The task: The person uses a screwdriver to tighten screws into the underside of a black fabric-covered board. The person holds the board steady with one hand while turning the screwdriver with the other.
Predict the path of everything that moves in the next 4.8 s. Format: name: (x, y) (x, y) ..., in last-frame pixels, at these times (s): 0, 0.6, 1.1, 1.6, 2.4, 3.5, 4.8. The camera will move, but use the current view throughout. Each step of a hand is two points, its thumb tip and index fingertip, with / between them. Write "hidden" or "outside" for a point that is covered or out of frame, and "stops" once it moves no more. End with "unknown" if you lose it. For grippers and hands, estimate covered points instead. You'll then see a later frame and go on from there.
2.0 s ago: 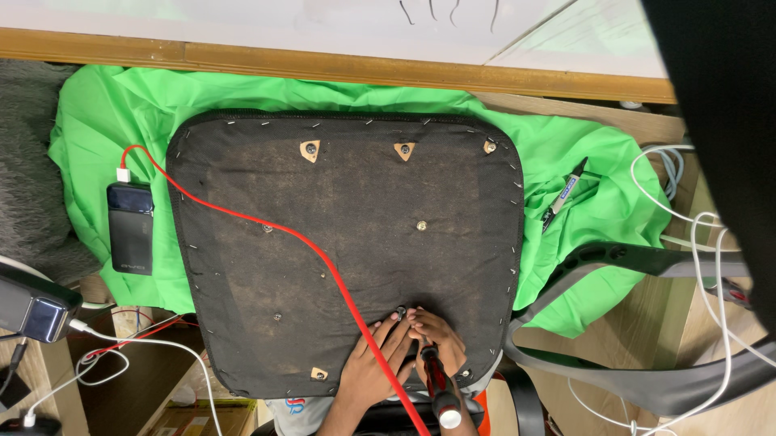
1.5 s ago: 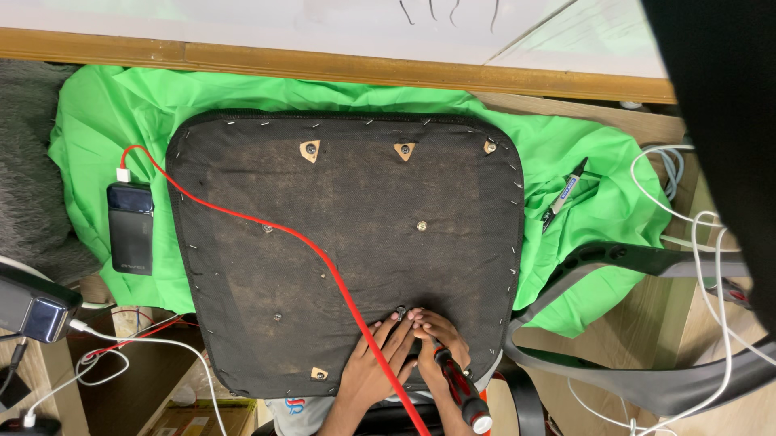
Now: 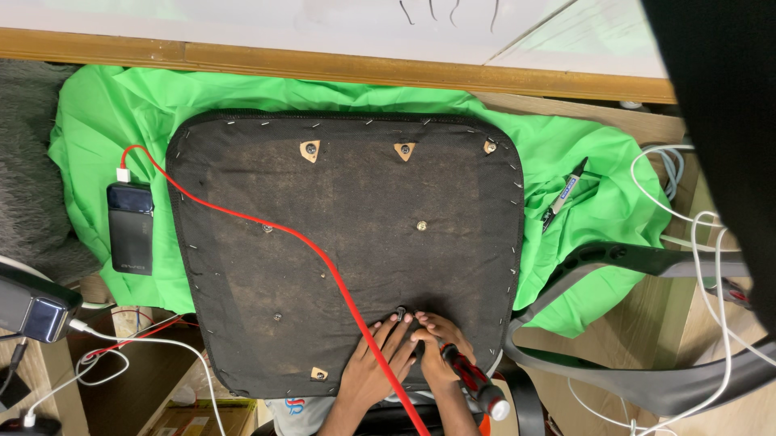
red and black screwdriver: (463, 368) (469, 363) (461, 372) (449, 367) (429, 372) (440, 365) (458, 346)
small dark screw: (401, 311) (401, 311) (402, 312) (401, 310) (400, 312) (402, 325) (400, 337)
left hand: (414, 357)/(411, 336) (413, 357)/(413, 329) (413, 358)/(413, 329) (413, 357)/(411, 332) (409, 356)/(411, 333) (401, 344)/(394, 324) (396, 346)/(395, 334)
right hand: (425, 324)/(426, 326) (427, 321)/(427, 323) (424, 323)/(424, 323) (416, 322)/(422, 323) (414, 337)/(414, 323) (405, 334)/(409, 333) (409, 339)/(413, 340)

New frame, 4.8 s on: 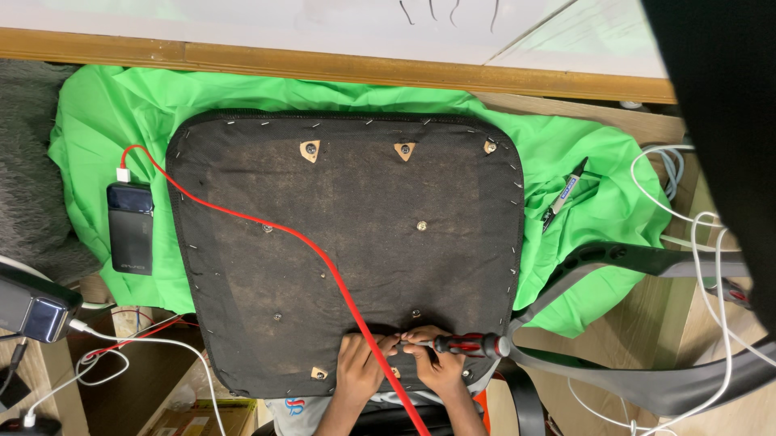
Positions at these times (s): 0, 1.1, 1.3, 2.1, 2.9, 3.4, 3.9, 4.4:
red and black screwdriver: (458, 345) (471, 367) (471, 367) (462, 356) (462, 342) (493, 362) (506, 328) (464, 356)
small dark screw: (400, 337) (400, 340) (400, 342) (400, 339) (401, 338) (416, 315) stops
left hand: (396, 346)/(395, 334) (384, 347)/(392, 342) (394, 351)/(392, 345) (398, 359)/(390, 339) (395, 351)/(393, 339) (384, 344)/(382, 343) (353, 342)/(356, 338) (370, 344)/(372, 341)
right hand: (408, 339)/(413, 339) (412, 349)/(414, 350) (411, 351)/(414, 350) (402, 350)/(411, 344) (403, 343)/(413, 340) (435, 332)/(436, 332) (442, 317)/(445, 315) (424, 323)/(423, 325)

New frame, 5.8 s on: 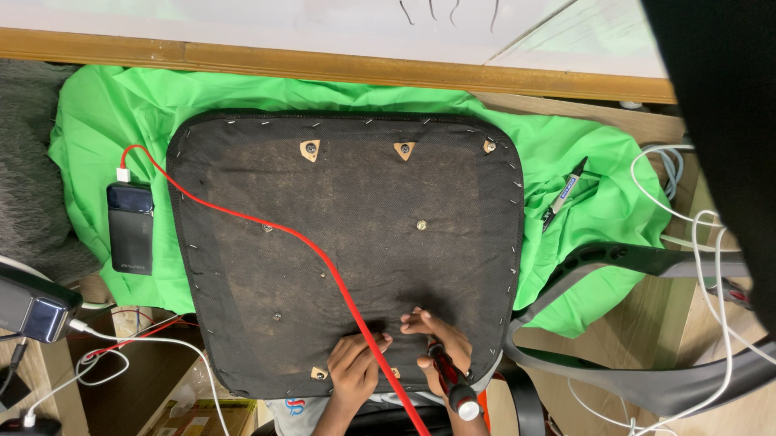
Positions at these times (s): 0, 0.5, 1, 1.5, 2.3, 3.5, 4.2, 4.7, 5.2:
red and black screwdriver: (445, 368) (438, 372) (439, 372) (444, 356) (440, 367) (443, 360) (445, 362) (440, 375) (425, 365)
right hand: (418, 361)/(420, 313) (406, 363)/(412, 333) (416, 366)/(407, 329) (420, 323)/(414, 319) (413, 323)/(422, 322) (420, 320)/(426, 319) (422, 320)/(417, 321) (412, 320)/(415, 320) (404, 322)/(412, 319)

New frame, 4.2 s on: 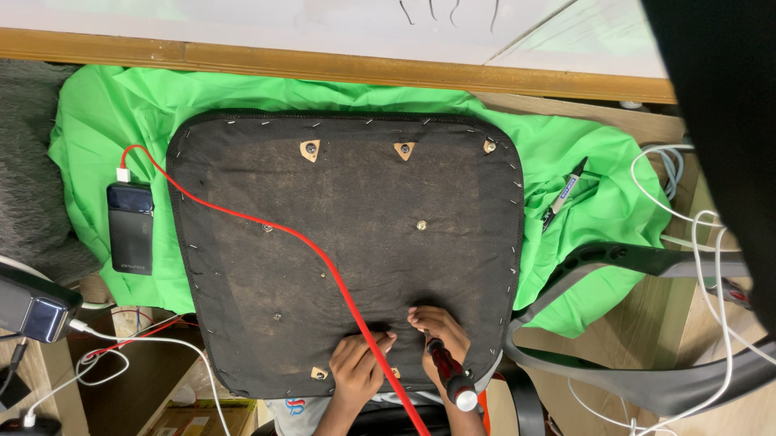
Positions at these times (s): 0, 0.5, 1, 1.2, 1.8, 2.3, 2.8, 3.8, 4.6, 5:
red and black screwdriver: (445, 362) (440, 374) (425, 365) (431, 378) (450, 369) (449, 362) (433, 370) (459, 356) (440, 368) (438, 368)
left hand: (385, 342)/(391, 337) (385, 342)/(391, 335) (383, 342)/(392, 335) (380, 343)/(392, 333) (379, 345)/(393, 335) (404, 363)/(397, 339) (399, 349)/(409, 337) (420, 365)/(408, 323) (419, 354)/(408, 328) (417, 357)/(410, 327)
right hand: (422, 320)/(417, 321) (412, 320)/(415, 319) (403, 322)/(412, 318) (414, 320)/(415, 318) (411, 320)/(419, 321) (415, 321)/(419, 320) (419, 324)/(422, 320) (420, 323)/(419, 320) (408, 332)/(415, 322) (412, 339)/(417, 322)

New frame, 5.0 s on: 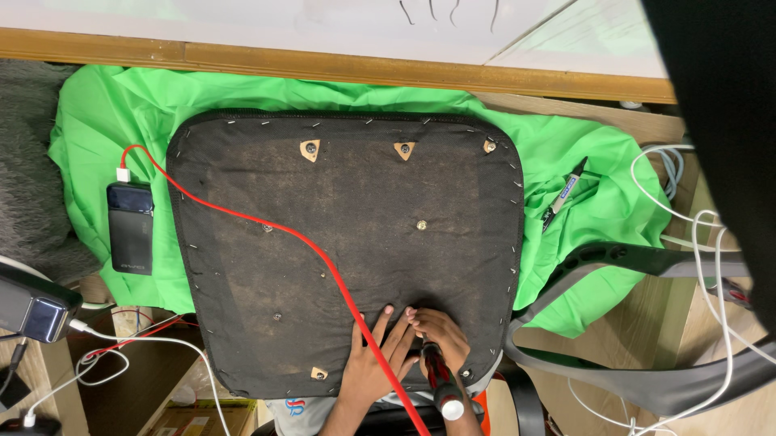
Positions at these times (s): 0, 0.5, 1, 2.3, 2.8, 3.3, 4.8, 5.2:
red and black screwdriver: (438, 368) (443, 372) (423, 382) (465, 355) (447, 377) (405, 361) (449, 365) (451, 364)
left hand: (417, 357)/(409, 327) (419, 356)/(412, 325) (412, 354)/(409, 326) (416, 356)/(411, 322) (418, 353)/(410, 322) (400, 345)/(406, 318) (418, 355)/(413, 318) (421, 354)/(414, 319)
right hand: (412, 339)/(417, 322) (417, 321)/(419, 321) (410, 323)/(414, 321) (423, 320)/(422, 320) (412, 325)/(417, 321) stops

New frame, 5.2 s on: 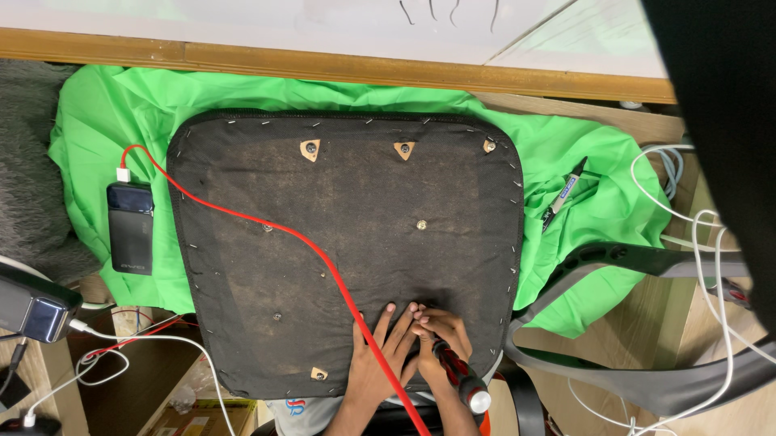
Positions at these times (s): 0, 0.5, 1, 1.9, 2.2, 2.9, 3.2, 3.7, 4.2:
red and black screwdriver: (452, 363) (467, 347) (445, 375) (439, 361) (421, 362) (437, 365) (418, 386) (439, 369) (416, 378)

